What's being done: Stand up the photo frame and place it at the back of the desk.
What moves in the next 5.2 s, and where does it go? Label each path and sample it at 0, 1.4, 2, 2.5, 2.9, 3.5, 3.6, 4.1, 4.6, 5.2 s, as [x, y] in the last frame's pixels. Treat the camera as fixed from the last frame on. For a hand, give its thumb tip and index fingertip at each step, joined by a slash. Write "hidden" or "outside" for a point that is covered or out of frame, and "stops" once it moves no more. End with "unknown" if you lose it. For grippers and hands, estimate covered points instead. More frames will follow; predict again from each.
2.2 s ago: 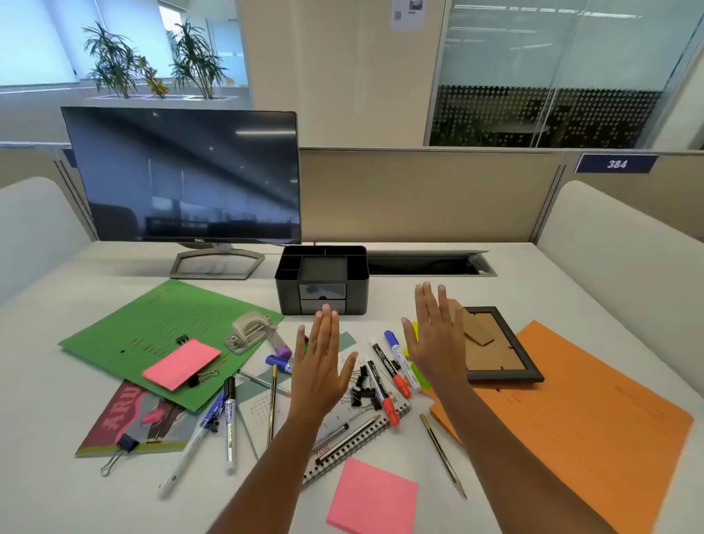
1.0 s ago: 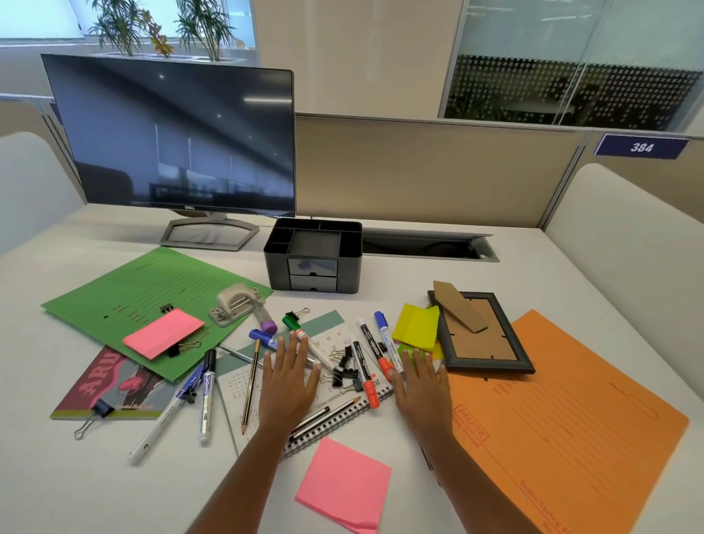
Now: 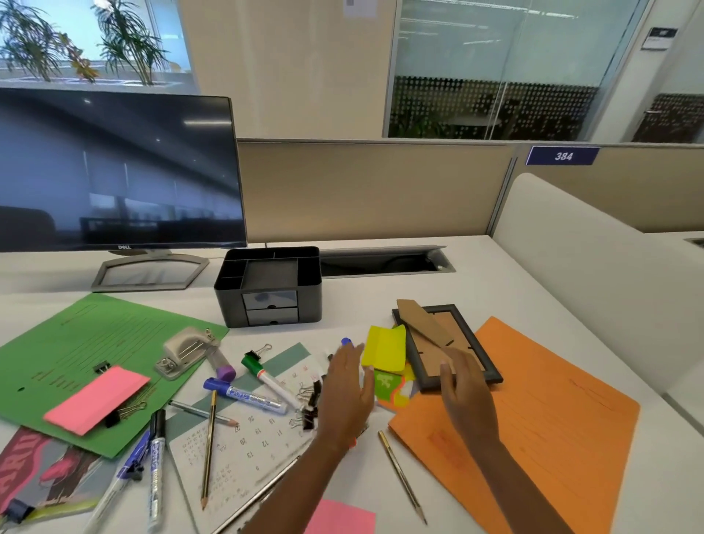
black photo frame: [445, 345] [510, 317] [531, 275] [541, 285] [537, 281] [522, 245] [519, 243] [506, 242] stops
left hand: [372, 364]/[362, 341] [439, 336]/[444, 315] [499, 285]/[484, 281] [501, 286]/[501, 289] [494, 288]/[500, 290] [484, 274]/[477, 268] [484, 271]/[477, 264] [472, 267]/[464, 261] [472, 269]/[464, 263] [471, 289]/[462, 278]
right hand: [443, 363]/[441, 351] [553, 302]/[547, 312] [550, 295]/[534, 288] [540, 305]/[527, 296] [546, 303]/[526, 290] [527, 263]/[525, 250] [524, 261]/[520, 250] [509, 261]/[504, 251] [506, 263]/[502, 255] [518, 294]/[528, 280]

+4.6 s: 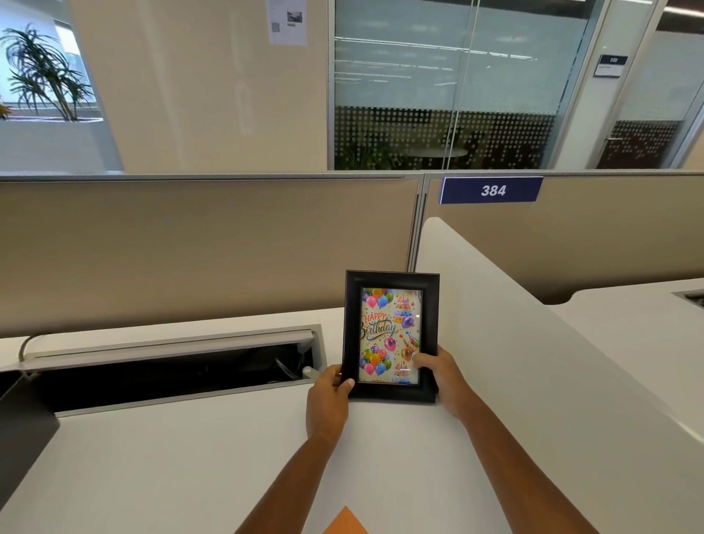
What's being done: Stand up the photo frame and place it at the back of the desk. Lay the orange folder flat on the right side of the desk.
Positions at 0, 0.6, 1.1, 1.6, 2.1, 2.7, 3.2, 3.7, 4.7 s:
orange folder: [345, 523] [345, 523] [345, 523] [345, 523] [345, 523] outside outside outside [404, 530]
left hand: [347, 378]/[340, 365] [329, 428]/[323, 401] outside/[296, 490] outside outside outside outside outside outside
right hand: [406, 363]/[404, 346] [416, 432]/[439, 395] outside/[425, 478] outside outside outside outside outside outside

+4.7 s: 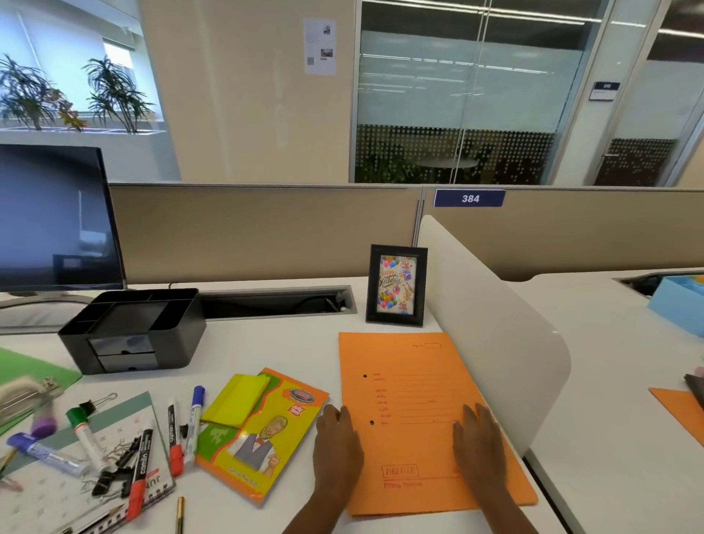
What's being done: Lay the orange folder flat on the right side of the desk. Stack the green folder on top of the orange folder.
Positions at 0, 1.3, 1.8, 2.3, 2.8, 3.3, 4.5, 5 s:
green folder: [31, 374] [31, 374] outside outside outside outside [4, 300] [173, 349]
left hand: [351, 427]/[347, 408] outside outside outside outside outside outside [78, 362]/[86, 346]
right hand: [460, 427]/[471, 412] [76, 437]/[71, 443] outside outside outside outside [126, 342]/[127, 334] [259, 362]/[258, 355]

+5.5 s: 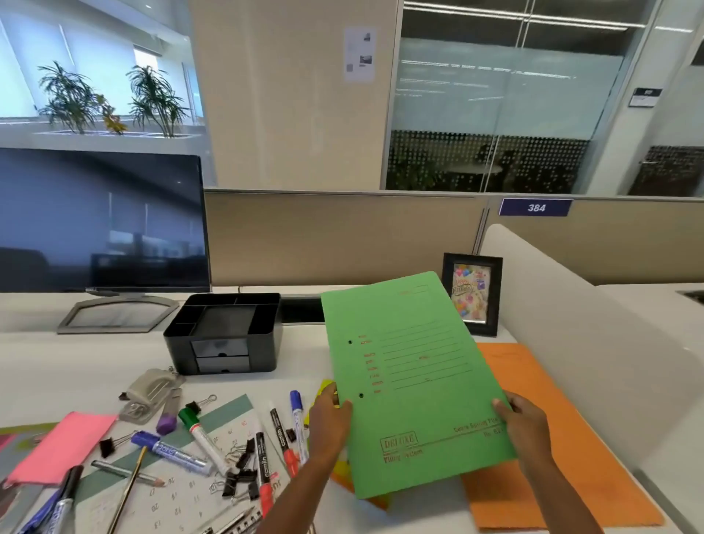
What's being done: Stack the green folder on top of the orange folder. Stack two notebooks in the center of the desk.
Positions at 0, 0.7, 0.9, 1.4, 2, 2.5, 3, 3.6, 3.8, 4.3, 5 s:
green folder: [416, 380] [514, 428] [514, 428] [511, 431] [507, 425] [508, 408] stops
yellow and orange notebook: [341, 468] [341, 468] [341, 468] [341, 468] [341, 468] [341, 468] [374, 441] [373, 417] [374, 381] [366, 355] [362, 351]
yellow sticky note pad: [334, 404] [334, 404] [334, 404] [334, 404] [334, 404] [334, 404] [308, 404] [295, 401] stops
left hand: [344, 404]/[353, 389] [456, 429]/[456, 420] [455, 431]/[456, 422] [451, 442]/[445, 432] [454, 439]/[451, 437] [407, 430]/[409, 422] [359, 419]/[351, 397] [350, 383]/[353, 391] [342, 363]/[348, 368] [340, 365]/[335, 353] [338, 364]/[337, 349]
right hand: [495, 403]/[489, 396] [612, 463]/[613, 456] [614, 466]/[614, 459] [607, 473]/[614, 458] [583, 462]/[596, 451] [491, 431]/[486, 411] [405, 436]/[410, 427] [413, 423]/[417, 418] [408, 404]/[407, 398] [395, 365]/[398, 361] [389, 361]/[402, 352]

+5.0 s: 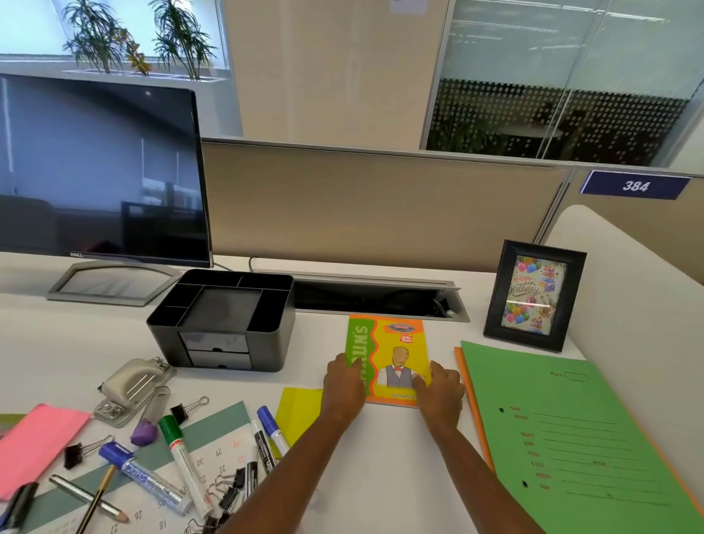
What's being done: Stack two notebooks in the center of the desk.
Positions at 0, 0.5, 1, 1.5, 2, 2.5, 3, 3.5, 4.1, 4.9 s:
pink and grey notebook: [9, 425] [9, 425] [9, 425] [9, 425] [9, 425] outside outside outside [214, 377] [389, 362]
pink sticky note pad: [35, 447] [35, 447] [35, 447] [35, 447] [21, 448] [46, 435] [48, 430] [50, 435] stops
left hand: [356, 372]/[357, 350] [340, 445]/[356, 416] [236, 462]/[244, 427] [48, 491]/[44, 485] outside outside outside outside [150, 344]/[158, 337] [365, 393]/[353, 376]
right hand: [420, 374]/[437, 362] [400, 437]/[422, 409] [327, 488]/[334, 458] [129, 505]/[144, 503] outside outside/[32, 447] outside/[42, 443] [22, 432]/[77, 393] [262, 404]/[267, 390] [429, 372]/[424, 368]

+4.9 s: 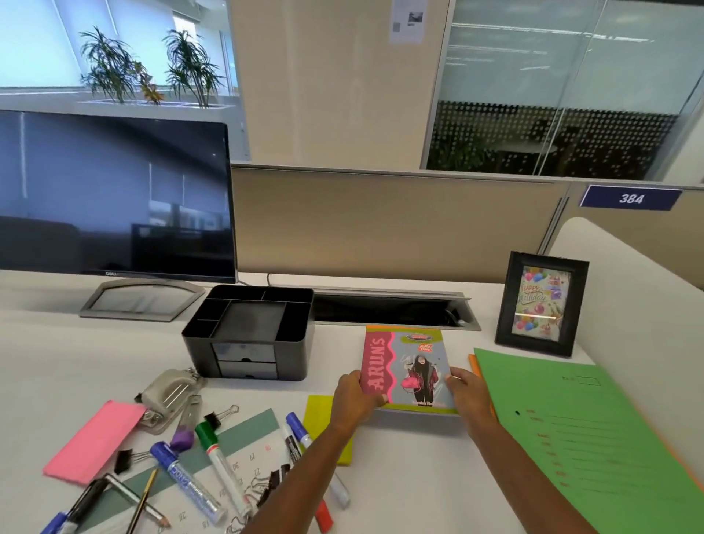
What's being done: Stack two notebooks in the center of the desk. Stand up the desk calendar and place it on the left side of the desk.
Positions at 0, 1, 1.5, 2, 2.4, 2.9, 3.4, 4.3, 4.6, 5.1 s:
spiral desk calendar: [198, 484] [198, 484] [198, 484] [198, 484] [198, 484] [198, 484] [198, 484] [198, 484] outside outside
bunch of markers: [242, 473] [242, 473] [242, 473] [242, 473] [242, 473] [239, 484] [305, 461] [325, 456] stops
left hand: [388, 398]/[375, 383] [383, 386]/[365, 369] [341, 418]/[340, 396] [230, 463]/[232, 437] [145, 487]/[157, 471] [193, 483]/[204, 438] [178, 467]/[160, 421] [185, 490]/[184, 489] [181, 472]/[187, 459] [170, 472]/[183, 433]
right hand: [446, 378]/[441, 375] [440, 383]/[445, 375] [416, 416]/[435, 392] [268, 469]/[271, 447] outside/[174, 500] [193, 511]/[193, 485] [278, 469]/[279, 472] [320, 504]/[328, 478] [312, 520]/[319, 503] [319, 507]/[320, 498]

